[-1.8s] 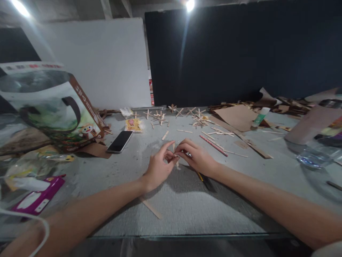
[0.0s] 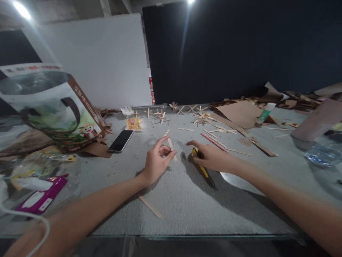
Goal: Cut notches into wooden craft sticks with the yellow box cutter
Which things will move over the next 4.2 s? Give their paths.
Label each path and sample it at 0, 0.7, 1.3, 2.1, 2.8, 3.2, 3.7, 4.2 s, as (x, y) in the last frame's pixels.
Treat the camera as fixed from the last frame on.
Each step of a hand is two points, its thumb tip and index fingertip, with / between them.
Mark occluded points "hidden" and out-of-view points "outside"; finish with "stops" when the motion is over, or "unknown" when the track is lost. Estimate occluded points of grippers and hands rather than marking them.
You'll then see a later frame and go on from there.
yellow box cutter: (201, 168) (196, 142) (203, 135) (189, 160) (190, 158) (190, 159) (192, 164) (191, 156)
wooden craft stick: (172, 148) (168, 143) (170, 141) (171, 145) (173, 146) (172, 146) (172, 146) (171, 143)
left hand: (176, 151)/(170, 137) (172, 146)/(169, 148) (172, 145)/(173, 149) (174, 150)/(171, 148) (174, 150)/(172, 153) (174, 151)/(172, 154) (175, 150)/(171, 153) (175, 147)/(172, 145)
right hand: (192, 157)/(185, 146) (196, 145)/(197, 136) (195, 139)/(193, 140) (183, 152)/(188, 164) (184, 154)/(189, 165) (183, 155)/(186, 165) (179, 154)/(186, 167) (183, 144)/(185, 158)

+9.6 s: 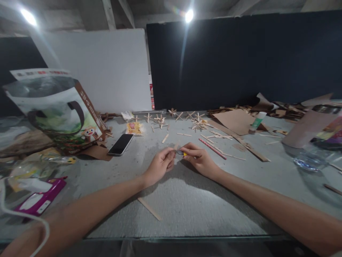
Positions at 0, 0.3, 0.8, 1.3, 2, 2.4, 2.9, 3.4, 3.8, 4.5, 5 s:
yellow box cutter: (189, 154) (189, 154) (189, 155) (189, 154) (189, 154) (190, 155) (190, 155) (190, 155) (195, 147) (194, 148) (192, 156)
left hand: (176, 151)/(174, 159) (175, 150)/(174, 159) (175, 152)/(174, 159) (175, 151)/(174, 159) (177, 152)/(175, 160) (176, 151)/(175, 159) (175, 150)/(174, 159) (172, 151)/(176, 156) (172, 153)/(176, 149) (169, 151)/(167, 159) (171, 150)/(174, 154)
right hand: (183, 156)/(174, 151) (183, 156)/(174, 151) (183, 156)/(174, 151) (183, 156)/(174, 151) (183, 154)/(175, 150) (184, 153)/(176, 148) (187, 152)/(178, 149) (185, 152)/(177, 148) (189, 145)/(186, 147) (188, 146)/(186, 149) (184, 153)/(179, 151)

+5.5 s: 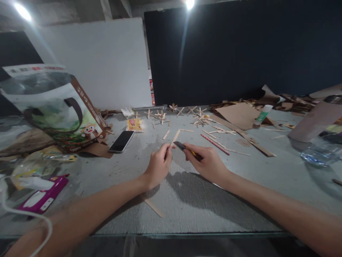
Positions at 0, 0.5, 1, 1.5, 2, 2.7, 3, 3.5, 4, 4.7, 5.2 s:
yellow box cutter: (194, 154) (194, 155) (194, 155) (193, 155) (192, 158) (194, 166) (197, 164) (200, 154) (198, 153) (196, 152) (192, 157)
wooden craft stick: (175, 139) (175, 140) (175, 140) (175, 141) (175, 141) (176, 143) (173, 140) (185, 152) (177, 147) (177, 149) (174, 147)
left hand: (171, 148)/(175, 149) (171, 149)/(175, 149) (172, 149)/(176, 150) (171, 149)/(175, 152) (171, 150)/(173, 155) (171, 149)/(174, 154) (169, 146)/(173, 150) (169, 155)/(181, 153) (178, 149)/(178, 143) (183, 152)/(180, 159) (178, 152)/(179, 158)
right hand: (185, 152)/(178, 150) (184, 152)/(179, 154) (185, 152)/(181, 157) (184, 153)/(181, 156) (182, 153)/(185, 161) (180, 151)/(181, 159) (183, 148)/(181, 152) (186, 141)/(186, 151) (183, 147)/(184, 150) (184, 148)/(185, 154) (183, 155)/(188, 163)

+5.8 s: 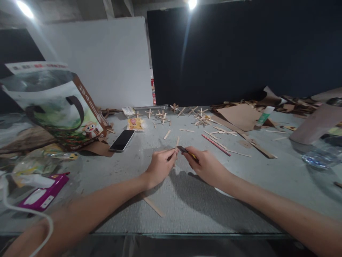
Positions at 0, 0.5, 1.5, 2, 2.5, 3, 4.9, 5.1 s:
yellow box cutter: (193, 157) (193, 160) (198, 151) (196, 153) (192, 152) (191, 153) (201, 152) (201, 152)
wooden craft stick: (176, 147) (176, 147) (178, 149) (180, 153) (180, 154) (180, 155) (168, 141) (172, 139)
left hand: (178, 151)/(177, 163) (178, 151)/(177, 161) (182, 150)/(179, 160) (183, 154)/(180, 163) (182, 157)/(179, 166) (187, 155)/(180, 165) (174, 144)/(173, 151) (178, 142)/(175, 152)
right hand: (184, 154)/(189, 162) (181, 154)/(186, 163) (183, 149)/(185, 152) (183, 150)/(180, 153) stops

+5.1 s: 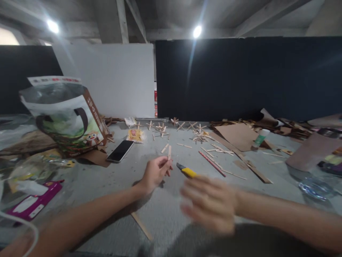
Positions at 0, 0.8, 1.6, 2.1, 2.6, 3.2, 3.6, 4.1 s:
yellow box cutter: (191, 174) (196, 163) (195, 166) (195, 166) (195, 163) stops
wooden craft stick: (169, 155) (177, 157) (179, 162) (179, 163) (179, 159) stops
left hand: (175, 159)/(172, 169) (183, 160)/(178, 161) (186, 165)/(181, 169) (186, 164)/(182, 171) (186, 162)/(181, 170) (184, 160)/(181, 165) stops
right hand: (182, 187)/(177, 179) (195, 164)/(183, 156) (192, 166)/(182, 160) (194, 165)/(182, 161) (194, 164)/(184, 157) (193, 162)/(183, 153) (193, 163)/(182, 158) (194, 163)/(183, 156)

